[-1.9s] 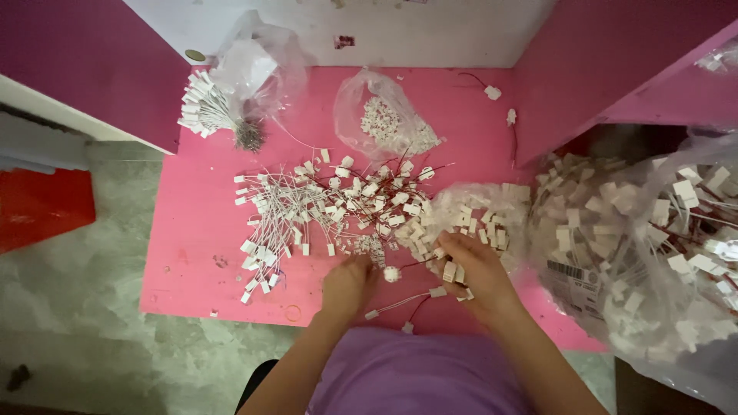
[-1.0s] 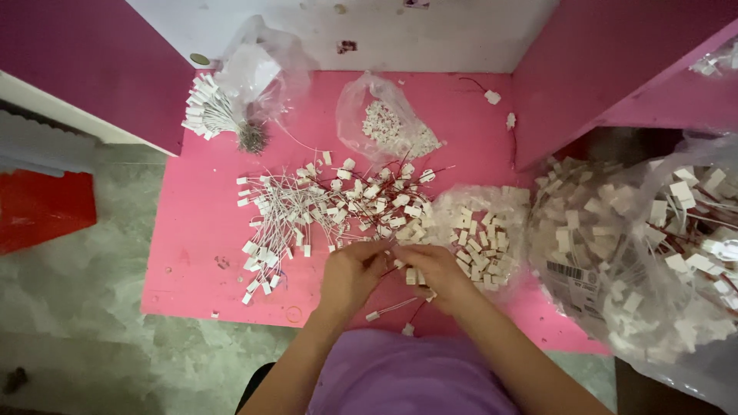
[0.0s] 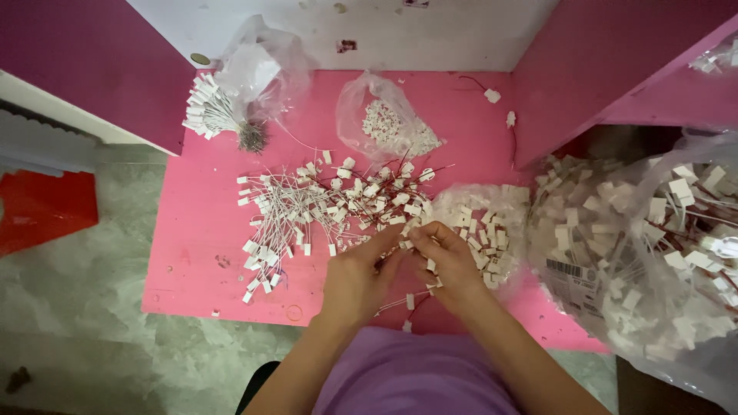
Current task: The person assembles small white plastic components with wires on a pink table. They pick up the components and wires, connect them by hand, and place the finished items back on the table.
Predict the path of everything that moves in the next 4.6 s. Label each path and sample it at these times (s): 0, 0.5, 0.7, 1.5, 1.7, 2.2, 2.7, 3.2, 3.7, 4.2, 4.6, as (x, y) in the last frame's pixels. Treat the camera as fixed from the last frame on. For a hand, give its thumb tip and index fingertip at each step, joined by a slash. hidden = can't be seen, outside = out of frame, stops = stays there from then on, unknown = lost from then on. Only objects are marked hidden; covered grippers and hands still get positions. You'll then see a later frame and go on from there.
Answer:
red wire with white switch and housing: hidden hidden hidden hidden hidden (414, 304) (411, 266) (342, 282) (362, 288) (353, 322) (346, 274)
white two-wire lead with plug: hidden hidden hidden hidden hidden hidden (326, 238) (337, 236) (352, 233) (324, 241) (302, 263)
handful of white plastic housings: (431, 266) (434, 266) (433, 268) hidden hidden hidden hidden (371, 265) (390, 262) (390, 265) (390, 269)
left hand: (402, 253)/(398, 224) (405, 253)/(402, 223) (402, 255)/(399, 242) (379, 278)/(382, 269) (379, 277)/(381, 268) (385, 274)/(387, 267) (334, 239)/(330, 247) (328, 224)/(332, 236) (344, 228)/(356, 225) (295, 208)/(313, 204) (315, 237)/(328, 239)
right hand: (417, 234)/(417, 238) (418, 234)/(419, 241) (417, 236)/(420, 244) (403, 302)/(417, 296) (408, 285)/(414, 281) (400, 265)/(396, 270) (433, 225)/(432, 243) (343, 249)/(340, 251) (358, 242)/(355, 253) (345, 275)/(341, 282) (364, 229)/(355, 226)

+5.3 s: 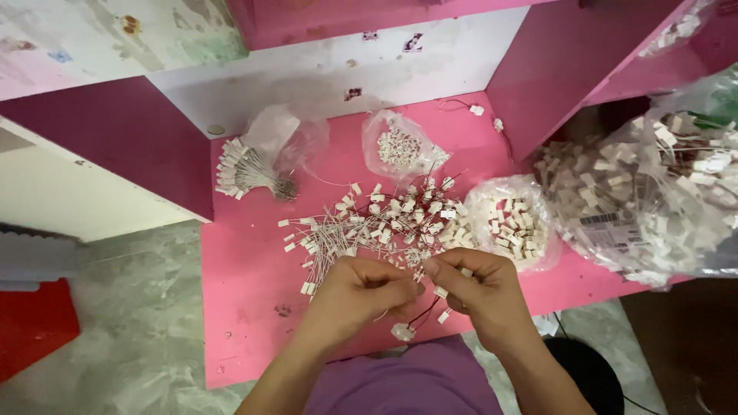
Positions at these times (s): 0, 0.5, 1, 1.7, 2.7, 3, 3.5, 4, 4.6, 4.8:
red wire with white switch and housing: (422, 314) (407, 303) (412, 285) (412, 274) (407, 272) (407, 268) (407, 265) (404, 263) (408, 251) (414, 243)
white two-wire lead with plug: (398, 297) (403, 279) (394, 305) hidden hidden hidden hidden (336, 309) hidden hidden
handful of white plastic housings: (466, 273) (454, 302) (448, 297) (457, 265) (447, 260) (444, 261) (441, 258) (438, 255) (438, 245) (441, 242)
left hand: (411, 287)/(418, 291) (399, 287)/(402, 296) (401, 296)/(395, 307) (403, 291)/(389, 300) (398, 284)/(388, 296) (395, 272)/(399, 284) (393, 268)/(396, 279) (388, 261)/(395, 270) (398, 253)/(392, 251) (408, 245)/(401, 239)
right hand: (436, 269)/(429, 269) (427, 263)/(422, 274) (437, 253)/(424, 263) (426, 247)/(422, 249) (422, 243)/(413, 250) (413, 245)/(406, 247) (411, 239)/(409, 240) (412, 239)/(404, 246) (410, 230)/(404, 241) (416, 225)/(411, 238)

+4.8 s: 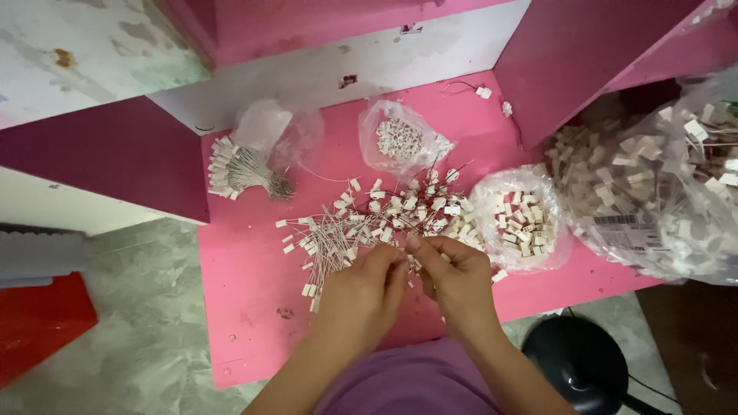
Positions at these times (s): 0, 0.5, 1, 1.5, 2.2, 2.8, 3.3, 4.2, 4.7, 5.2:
red wire with white switch and housing: (413, 264) (425, 257) (425, 241) (430, 233) (423, 235) (446, 265) (427, 280) (439, 248) (449, 283) (450, 292)
white two-wire lead with plug: hidden hidden hidden hidden hidden (438, 269) (426, 279) hidden hidden (438, 295)
handful of white plastic housings: (442, 261) (452, 250) (463, 269) (467, 264) (457, 264) hidden hidden hidden hidden hidden
left hand: (406, 269)/(398, 262) (420, 263)/(411, 257) (413, 245)/(410, 235) (415, 241)/(412, 231) (422, 240)/(417, 233) (405, 275)/(402, 268) (399, 263)/(389, 257) (440, 258)/(438, 240) (445, 286)/(445, 276) (414, 230)/(417, 221)
right hand: (415, 242)/(410, 255) (421, 235)/(417, 251) (442, 236)/(422, 239) (445, 225)/(424, 228) (435, 228)/(420, 230) (461, 242)/(453, 248) (440, 254)/(436, 257) (450, 237)/(453, 245) (454, 268)/(456, 273) (470, 264)/(468, 263)

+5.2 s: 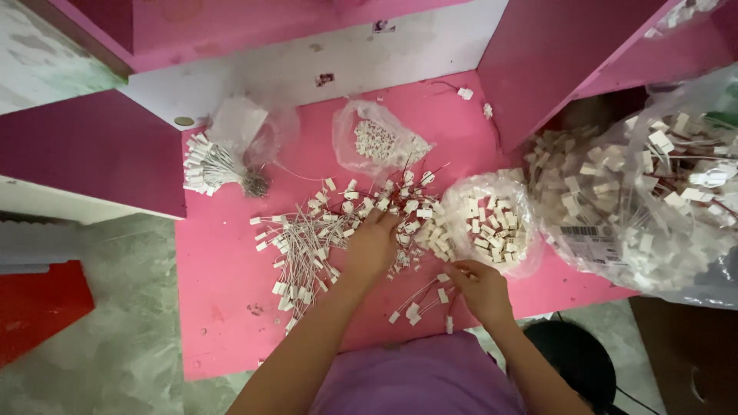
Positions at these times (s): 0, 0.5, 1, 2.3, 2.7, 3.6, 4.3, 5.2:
white two-wire lead with plug: (413, 299) (395, 305) stops
red wire with white switch: hidden (375, 197) (371, 231) (379, 275) (388, 281) (396, 261) (380, 292) (395, 264)
handful of white plastic housings: hidden hidden hidden (439, 284) (447, 258) (443, 279) (438, 280) (447, 281)
left hand: (392, 231)/(396, 222) (368, 188)/(369, 181) (366, 224)/(369, 218) (374, 224)/(385, 230) (392, 254)/(402, 264) (392, 267)/(395, 265) (389, 269)/(390, 280) (392, 278)/(388, 282)
right hand: (447, 269)/(447, 267) (422, 240)/(415, 234) (388, 236)/(378, 238) (408, 292)/(399, 273) (415, 258)/(415, 254) (415, 245)/(410, 261) (408, 248)/(402, 251) (417, 247)/(403, 238)

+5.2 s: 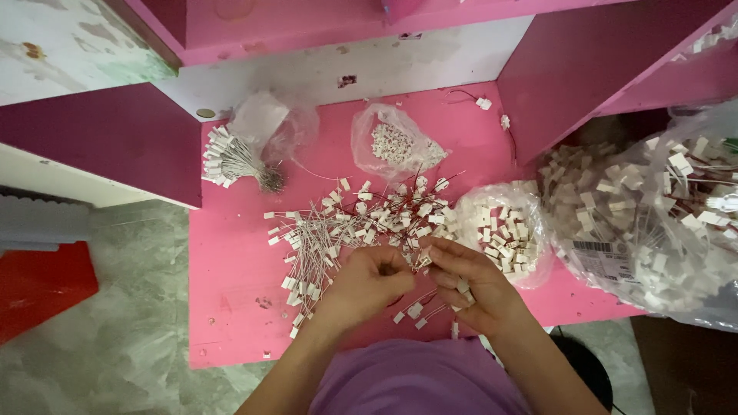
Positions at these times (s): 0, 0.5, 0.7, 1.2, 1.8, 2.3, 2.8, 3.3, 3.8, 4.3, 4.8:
red wire with white switch: (413, 269) (413, 271) (413, 269) (387, 297) (390, 295) (406, 267) (438, 292) (440, 288) (420, 302) (424, 262) (428, 258)
left hand: (410, 282)/(405, 286) (415, 283)/(403, 281) (411, 286)/(401, 281) (406, 281)/(399, 286) (410, 267)/(400, 275) (390, 252)/(392, 260) (389, 282)/(392, 278) (404, 287)/(405, 275) (432, 267)/(432, 260) (427, 268)/(429, 255) (429, 263)/(429, 246)
right hand: (436, 253)/(420, 243) (432, 252)/(425, 244) (430, 255)/(424, 245) (429, 255)/(421, 246) (423, 261)/(416, 251) (445, 254)/(439, 249) (457, 268)/(450, 264) (457, 265)/(452, 266) (442, 268)/(428, 269) (445, 254)/(443, 253) (450, 246)/(453, 251)

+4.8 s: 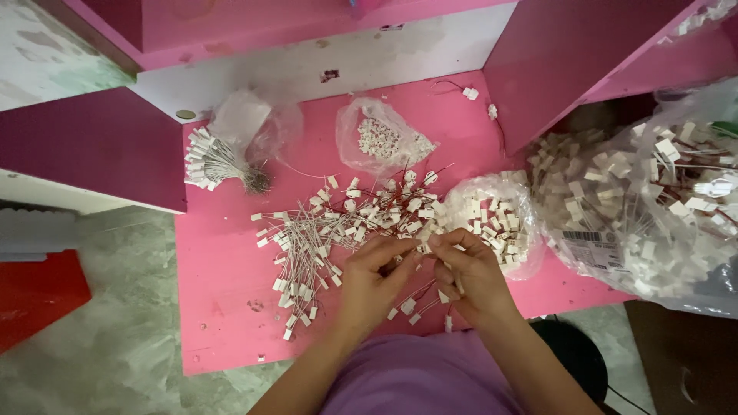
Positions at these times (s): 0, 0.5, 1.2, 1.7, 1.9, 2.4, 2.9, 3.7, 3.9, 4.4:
red wire with white switch: (417, 252) (419, 256) (418, 266) (378, 322) (378, 316) (384, 316) (386, 319) (428, 285) stops
white two-wire lead with plug: hidden hidden (292, 293) (327, 287) (338, 274) (324, 258) (337, 262) (356, 289) (360, 286) (359, 306)
left hand: (418, 258)/(418, 240) (417, 263)/(416, 244) (294, 293)/(285, 293) (314, 282)/(319, 288) (323, 277)/(330, 281) (323, 266)/(332, 271) (334, 256)/(350, 249) (366, 259)/(380, 264) (371, 260)/(384, 269) (387, 272)/(399, 284)
right hand: (439, 240)/(442, 245) (438, 244)/(440, 250) (439, 234)/(432, 239) (346, 286)/(352, 299) (344, 285)/(346, 294) (346, 286)/(351, 298) (351, 278)/(352, 292) (401, 235)/(389, 239) (409, 233)/(392, 236) (404, 243)/(398, 243)

